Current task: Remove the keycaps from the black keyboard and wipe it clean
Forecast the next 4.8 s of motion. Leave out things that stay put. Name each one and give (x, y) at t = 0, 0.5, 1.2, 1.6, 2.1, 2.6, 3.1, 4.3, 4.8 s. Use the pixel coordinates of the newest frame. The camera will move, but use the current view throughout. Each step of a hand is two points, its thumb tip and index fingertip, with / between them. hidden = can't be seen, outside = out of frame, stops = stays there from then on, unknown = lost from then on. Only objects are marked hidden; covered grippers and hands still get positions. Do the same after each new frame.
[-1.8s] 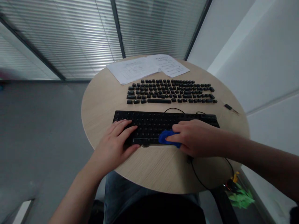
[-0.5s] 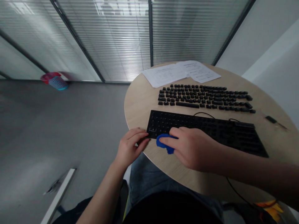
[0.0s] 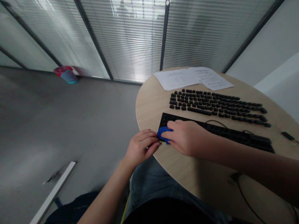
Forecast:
blue cleaning cloth: (164, 134) (176, 132) (174, 130) (176, 131) (177, 132) (184, 129) (219, 125) (205, 132) (168, 124)
left hand: (159, 143)/(160, 142) (159, 143)/(161, 142) (160, 143)/(162, 142) (160, 142)/(162, 141) (160, 143)/(161, 141) (159, 142)/(161, 140) (158, 141)/(162, 140) (165, 140)/(168, 133) (163, 140)/(162, 139)
right hand: (170, 141)/(167, 139) (182, 134)/(174, 134) (180, 136)/(174, 136) (180, 134)/(176, 135) (184, 136)/(170, 134) (189, 130)/(182, 131) (229, 132)/(212, 125) (217, 145)/(211, 149) (177, 137)/(168, 135)

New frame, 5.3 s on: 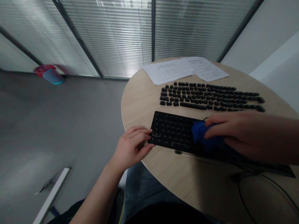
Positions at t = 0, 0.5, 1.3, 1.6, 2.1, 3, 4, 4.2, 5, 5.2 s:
blue cleaning cloth: (154, 124) (150, 124) (249, 141) outside (213, 131) (210, 142) (297, 143) (262, 137) (298, 147) outside
left hand: (153, 143)/(151, 141) (151, 142)/(149, 141) (149, 141)/(149, 138) (150, 128)/(151, 126) (161, 118)/(159, 110) (162, 118)/(160, 111) (163, 117)/(159, 109) (163, 117)/(160, 109) (161, 117)/(157, 111) (160, 117)/(157, 111)

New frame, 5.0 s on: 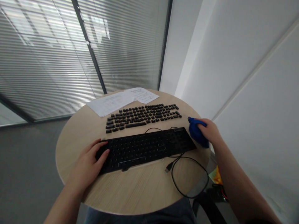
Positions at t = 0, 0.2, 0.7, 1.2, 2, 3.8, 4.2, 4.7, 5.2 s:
blue cleaning cloth: (198, 131) (201, 132) (196, 132) (192, 139) (192, 139) (192, 139) (192, 139) hidden hidden
white toothbrush: (143, 165) (143, 165) (143, 165) (143, 165) (135, 175) (146, 135) (104, 150) (107, 151) (111, 151)
left hand: (108, 149)/(107, 144) (108, 149)/(107, 144) (106, 150)/(106, 143) (123, 181)/(126, 172) (127, 182)/(130, 178) (83, 200)/(97, 182) stops
right hand: (196, 125)/(191, 121) (198, 128)/(193, 124) (194, 128)/(191, 123) (160, 180)/(151, 177) (153, 174)/(148, 175) (147, 143)/(140, 141) (119, 145)/(117, 151) unknown

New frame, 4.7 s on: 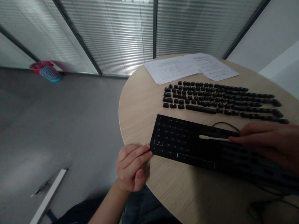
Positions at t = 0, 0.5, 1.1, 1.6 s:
white toothbrush: (172, 127) (179, 132) (180, 136) (180, 139)

